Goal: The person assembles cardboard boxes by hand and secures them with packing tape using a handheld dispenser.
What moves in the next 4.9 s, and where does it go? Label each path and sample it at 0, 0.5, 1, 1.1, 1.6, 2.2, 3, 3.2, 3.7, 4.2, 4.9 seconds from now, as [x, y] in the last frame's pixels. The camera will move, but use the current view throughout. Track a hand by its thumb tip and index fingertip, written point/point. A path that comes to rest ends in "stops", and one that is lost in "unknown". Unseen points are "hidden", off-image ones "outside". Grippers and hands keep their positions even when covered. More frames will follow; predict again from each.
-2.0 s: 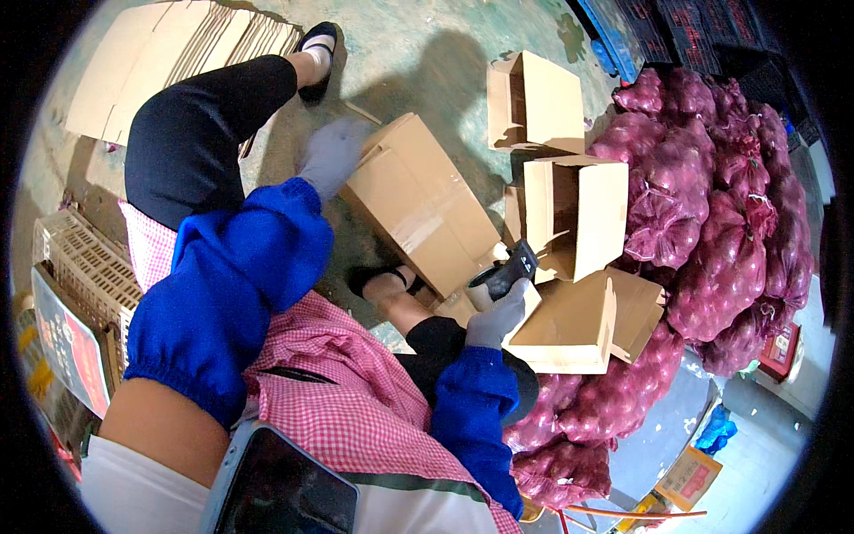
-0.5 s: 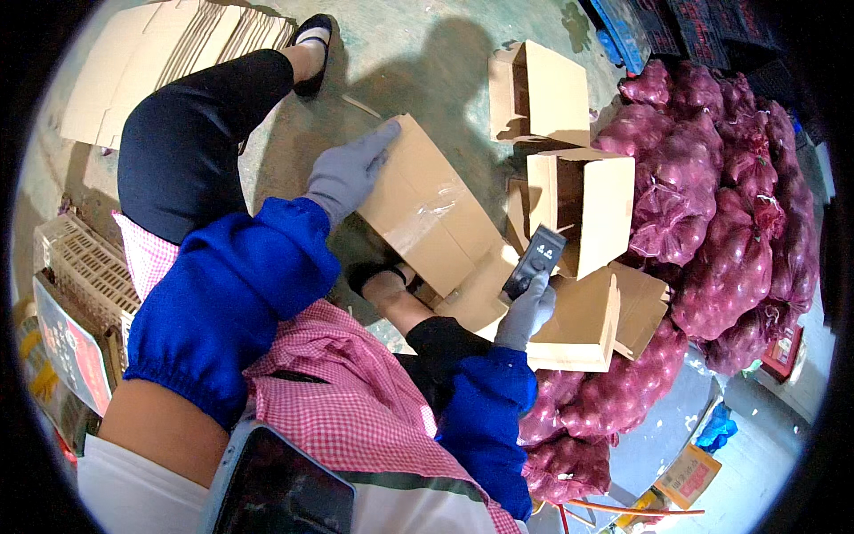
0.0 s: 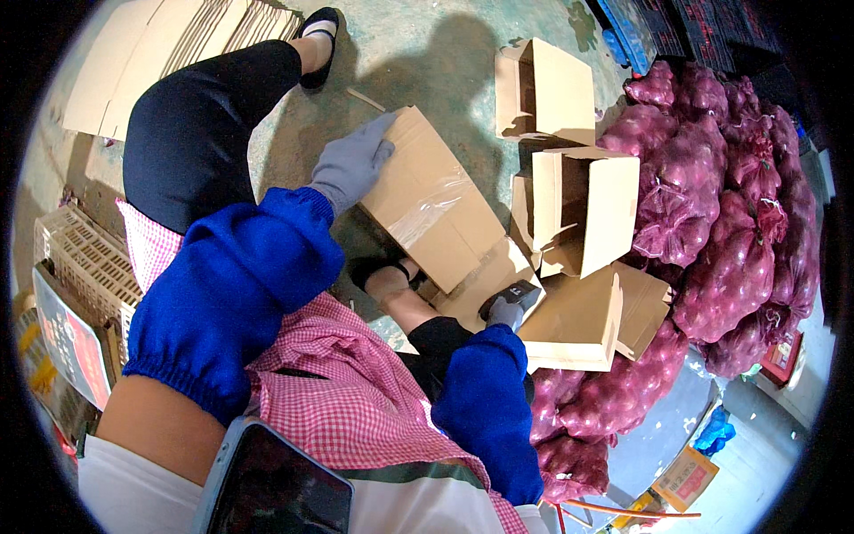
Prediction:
black handheld tape dispenser: [510, 299] [515, 298] [515, 298] [515, 298] [515, 298] [515, 298] [515, 298] [515, 298] [500, 304] [507, 296] [503, 209]
left hand: [389, 146]/[388, 116] [386, 145]/[385, 117] [390, 147]/[389, 119] [391, 147]/[389, 120] [389, 150]/[406, 120] [372, 128]/[365, 113] [388, 149]/[373, 138] [390, 153]/[374, 152] [385, 158]/[366, 157] [380, 163]/[364, 149] [398, 152]/[394, 126]
right hand: [501, 299]/[506, 310] [481, 210]/[513, 202] [441, 181]/[471, 168] [448, 179]/[469, 172] [434, 202]/[483, 181] [484, 206]/[502, 199] [482, 255]/[476, 243] [495, 244]/[487, 232] [521, 278]/[524, 293] [500, 291]/[503, 296] [537, 233]/[530, 228]

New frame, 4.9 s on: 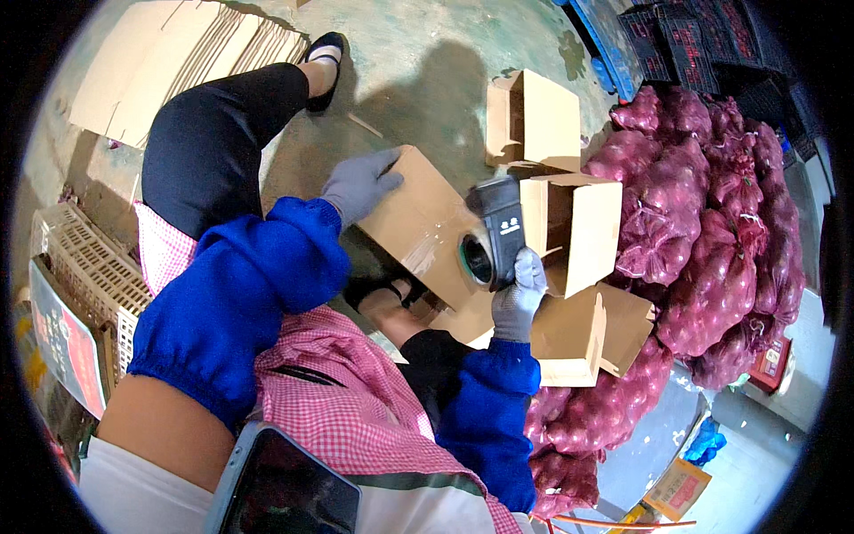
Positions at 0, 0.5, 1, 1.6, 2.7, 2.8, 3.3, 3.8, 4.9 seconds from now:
taped brown cardboard box: [422, 224] [413, 225] [407, 228] [410, 209] [410, 209] [410, 209] [414, 206] [441, 210] [459, 220]
black handheld tape dispenser: [494, 234] [459, 225] [458, 222] [439, 210] [453, 209] [454, 209] [452, 207] [477, 249] [496, 282]
left hand: [398, 178]/[394, 154] [397, 184]/[394, 157] [423, 182]/[418, 189] [352, 158]/[349, 161] [375, 157]/[367, 160] [383, 166]/[373, 171] [382, 161]/[375, 141] [394, 236]/[424, 165] [400, 238]/[437, 197]
right hand: [524, 256]/[518, 251] [497, 228]/[487, 236] [496, 226]/[485, 236] [472, 220]/[471, 228] [490, 220]/[484, 229] [489, 221]/[484, 230] [488, 217]/[483, 230] [498, 266]/[501, 271] [493, 277]/[506, 288]

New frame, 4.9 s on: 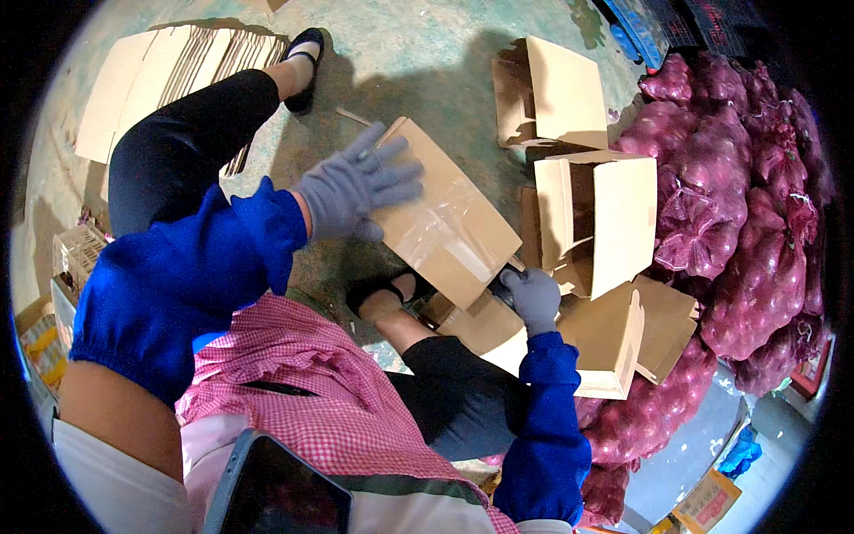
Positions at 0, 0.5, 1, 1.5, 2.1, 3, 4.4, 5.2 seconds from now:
taped brown cardboard box: [440, 214] [417, 205] [409, 201] [418, 221] [491, 337] hidden hidden hidden
black handheld tape dispenser: [507, 283] [505, 284] [507, 290] [526, 273] [547, 400] [553, 454] [596, 299] [584, 309]
untaped folding cardboard box: [125, 91] [125, 91] [125, 91] [125, 91] [125, 91] [125, 91] [136, 122] [104, 91]
left hand: [380, 238]/[419, 189] [474, 295]/[495, 277] [480, 285]/[481, 278] [369, 144]/[348, 119] [413, 221]/[400, 125] [289, 21]/outside [155, 154]/[137, 156] [81, 130]/[84, 122]
right hand: [505, 276]/[522, 289] [505, 272]/[517, 283] [511, 263]/[521, 278] [538, 263]/[526, 263] [573, 407]/[578, 373] [558, 456]/[559, 445] [630, 311]/[621, 301] [622, 323]/[617, 303]

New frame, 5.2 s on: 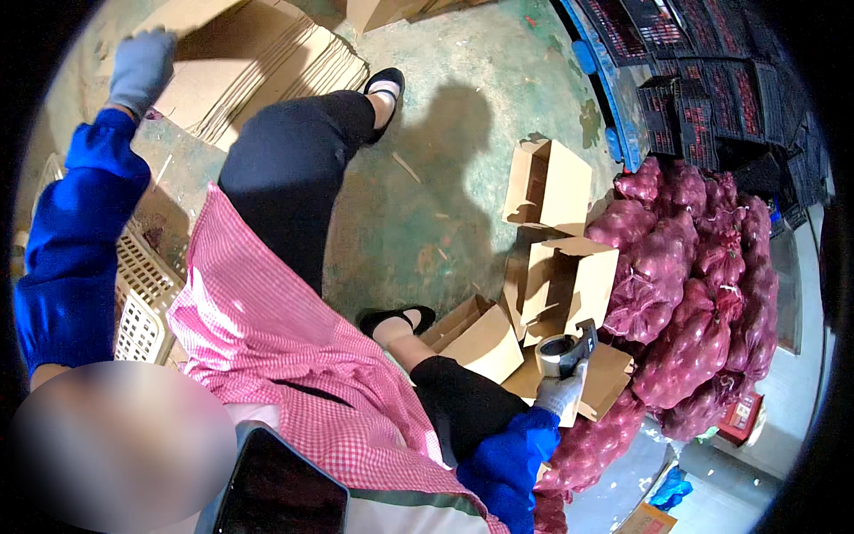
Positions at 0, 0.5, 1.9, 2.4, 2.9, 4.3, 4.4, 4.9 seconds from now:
black handheld tape dispenser: [566, 351] [552, 395] [518, 394] stops
untaped folding cardboard box: [194, 20] hidden [523, 283] [473, 228] [468, 235] [475, 287] [474, 285] [467, 284]
right hand: [587, 363]/[582, 351] [554, 408]/[550, 400] [562, 319]/[567, 309] [423, 322]/[438, 305] [503, 236]/[496, 232] [522, 347]/[553, 332] [519, 343]/[545, 325] [505, 332]/[510, 326]

